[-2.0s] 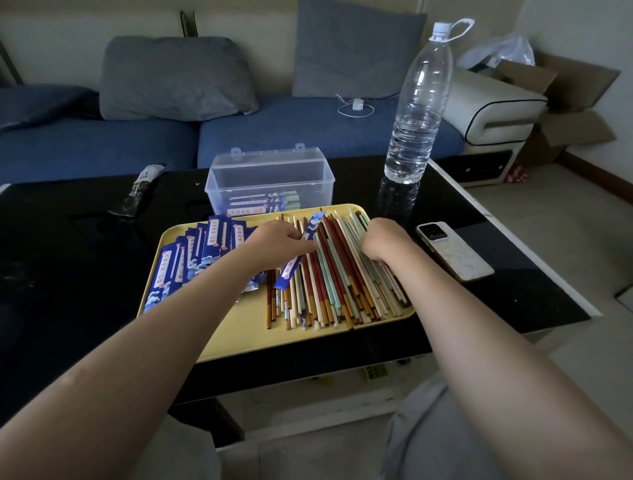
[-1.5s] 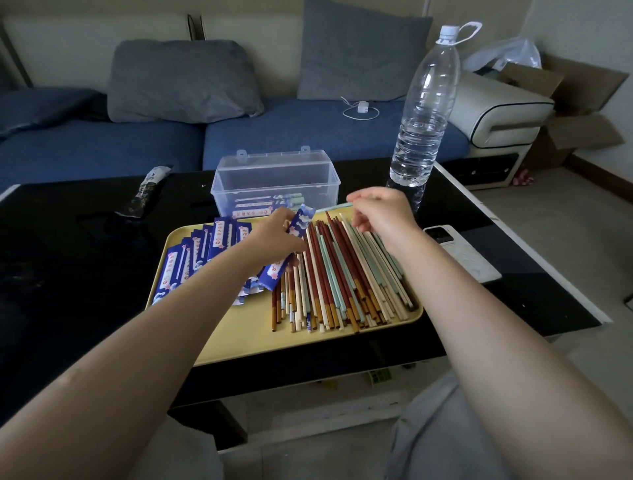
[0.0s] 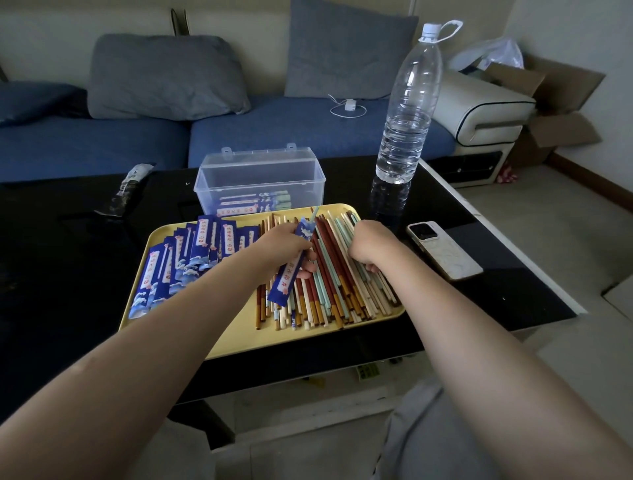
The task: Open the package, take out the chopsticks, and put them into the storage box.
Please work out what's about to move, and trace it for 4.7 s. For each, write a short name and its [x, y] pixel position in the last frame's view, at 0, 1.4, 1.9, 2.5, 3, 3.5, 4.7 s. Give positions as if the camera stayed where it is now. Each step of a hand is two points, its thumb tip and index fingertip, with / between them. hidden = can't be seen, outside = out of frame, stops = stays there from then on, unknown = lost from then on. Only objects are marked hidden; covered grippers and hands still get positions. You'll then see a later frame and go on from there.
blue paper chopstick sleeve: [291, 263] [267, 261] [270, 260] [260, 232] [271, 162] [236, 186] [242, 200]
pale green chopstick: [299, 247] [280, 246] [280, 243] [268, 226] [283, 161] [248, 180] hidden
pale green chopstick: hidden [346, 184] [283, 245] [270, 228] [284, 164] [249, 183] hidden
left hand: [311, 245]/[313, 240] [289, 223]/[292, 251] [289, 225]/[292, 243] [269, 217]/[269, 233] [213, 199]/[208, 179] [219, 214]/[215, 188] [217, 219]/[229, 192]
right hand: [361, 246]/[364, 235] [358, 173]/[345, 181] [326, 186]/[338, 173] [298, 207]/[297, 206] [316, 159]/[316, 162] [270, 167]/[274, 172] [242, 237]/[250, 237]

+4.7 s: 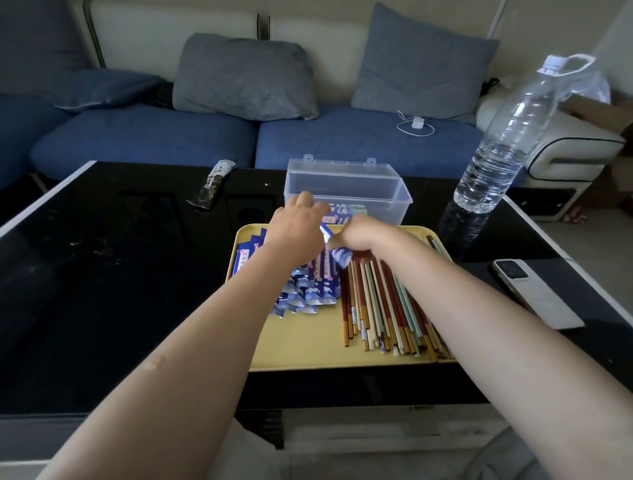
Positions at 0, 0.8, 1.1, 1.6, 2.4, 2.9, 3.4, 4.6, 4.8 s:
blue paper chopstick sleeve: [331, 240] [368, 251] [369, 256] [364, 264] [363, 262] [358, 256] [356, 276] stops
pale green chopstick: hidden hidden hidden hidden [409, 295] [413, 247] [448, 214] [362, 264] [362, 263]
left hand: [311, 228]/[324, 203] [382, 252]/[361, 253] [390, 245]/[366, 259] [387, 245]/[370, 261] [385, 243]/[372, 263] [382, 245]/[374, 246] [390, 268]/[375, 272] [368, 255]/[367, 260] [369, 254]/[366, 259]
right hand: [330, 248]/[338, 249] [402, 272]/[405, 275] [401, 271]/[401, 267] [390, 272]/[397, 260] [388, 268]/[402, 269] [412, 237]/[401, 233] [450, 208]/[436, 215] [388, 277]/[395, 271] [384, 276]/[391, 269]

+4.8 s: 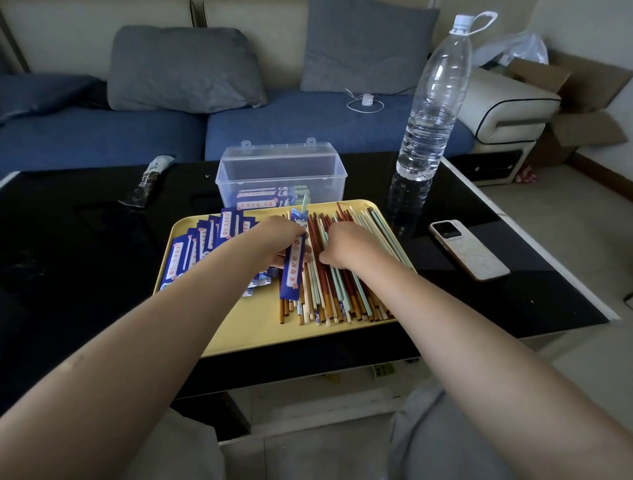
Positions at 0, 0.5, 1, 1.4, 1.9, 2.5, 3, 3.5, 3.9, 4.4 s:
blue paper chopstick sleeve: [294, 258] [294, 259] [290, 252] [287, 255] [292, 253] [290, 254] [276, 234] [271, 164] [257, 178] [262, 192]
pale green chopstick: [298, 241] [298, 243] [293, 242] [295, 242] [303, 243] [300, 241] [285, 226] [282, 161] [267, 171] hidden
pale green chopstick: hidden hidden [334, 232] [344, 158] [368, 180] [311, 226] [287, 228] [283, 164] [268, 174] hidden
left hand: [302, 231]/[302, 237] [302, 231]/[303, 238] [296, 231]/[299, 231] [302, 225]/[307, 232] [310, 220]/[319, 240] [305, 221]/[319, 238] [288, 216]/[294, 235] [228, 179]/[220, 159] [239, 208]/[228, 180] [235, 211]/[236, 207]
right hand: [322, 252]/[331, 244] [320, 254]/[331, 244] [327, 222]/[333, 233] [346, 175]/[338, 178] [371, 174]/[358, 183] [348, 187]/[353, 176] [322, 207]/[315, 203] [321, 158]/[320, 160] [294, 161]/[297, 164] [262, 233]/[280, 239]

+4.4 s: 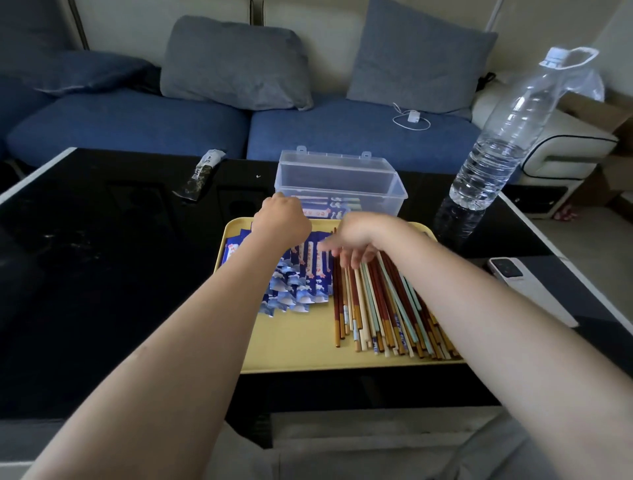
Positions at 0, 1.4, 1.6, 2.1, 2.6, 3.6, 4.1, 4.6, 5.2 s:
blue paper chopstick sleeve: hidden [352, 238] [351, 252] [348, 265] [360, 270] [339, 276] [337, 278] stops
pale green chopstick: hidden [397, 297] [395, 293] [430, 193] [425, 211] [348, 263] stops
left hand: [295, 219]/[295, 214] [365, 254]/[355, 242] [380, 249]/[361, 247] [358, 253]/[365, 258] [374, 246]/[381, 267] [354, 254]/[354, 263] [354, 254]/[352, 261] [358, 254]/[351, 255] [357, 259]/[350, 258]
right hand: [320, 245]/[336, 253] [390, 282]/[401, 282] [382, 278]/[390, 273] [418, 212]/[409, 209] [416, 206]/[401, 222] [377, 274]/[373, 279] [364, 275]/[368, 275] [363, 277]/[371, 277] [368, 272]/[373, 281]

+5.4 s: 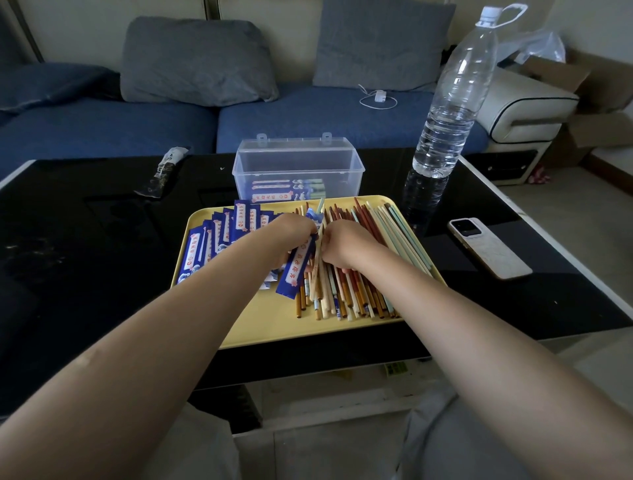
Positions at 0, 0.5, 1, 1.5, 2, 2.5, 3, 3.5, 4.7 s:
blue paper chopstick sleeve: [298, 257] [296, 259] [297, 260] [304, 254] [304, 254] [309, 248] [301, 249] [309, 206] [282, 184]
pale green chopstick: [306, 242] [304, 244] [305, 245] [309, 240] [313, 242] [320, 237] [310, 236] [314, 203] hidden
pale green chopstick: hidden hidden hidden [342, 227] [369, 181] [385, 177] [313, 238] [315, 207] hidden
left hand: [315, 232]/[308, 233] [310, 235]/[306, 236] [310, 235]/[307, 236] [316, 230]/[318, 236] [316, 227]/[322, 236] [323, 219]/[329, 237] [315, 217]/[321, 230] [305, 190]/[301, 209] [250, 193]/[247, 169]
right hand: [324, 246]/[328, 247] [319, 253]/[325, 254] [309, 261]/[322, 257] [342, 227]/[339, 225] [384, 158]/[370, 173] [402, 162]/[389, 172] [361, 186]/[354, 177] [338, 194]/[335, 195] [324, 154]/[326, 160]

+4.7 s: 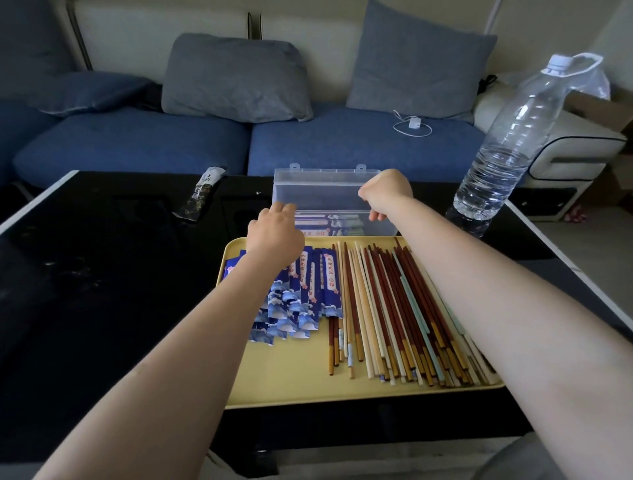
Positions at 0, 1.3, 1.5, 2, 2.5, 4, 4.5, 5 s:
blue paper chopstick sleeve: hidden [367, 260] [369, 267] [364, 292] [352, 291] [343, 299] stops
pale green chopstick: hidden [422, 319] [422, 319] [422, 319] [414, 274] [359, 292] stops
pale green chopstick: hidden hidden hidden hidden [460, 360] [460, 360] [431, 355] [532, 250]
left hand: [292, 228]/[290, 202] [383, 261]/[377, 243] [385, 275]/[368, 258] [387, 275]/[369, 291] [374, 286]/[368, 284] [359, 273]/[363, 280] [363, 272]/[363, 279] [362, 253]/[370, 282]
right hand: [369, 192]/[370, 198] [385, 247]/[382, 255] [418, 244]/[414, 264] [405, 293]/[410, 291] [401, 272]/[411, 285] [391, 275]/[386, 284] [373, 287]/[380, 260] [419, 229]/[409, 234]

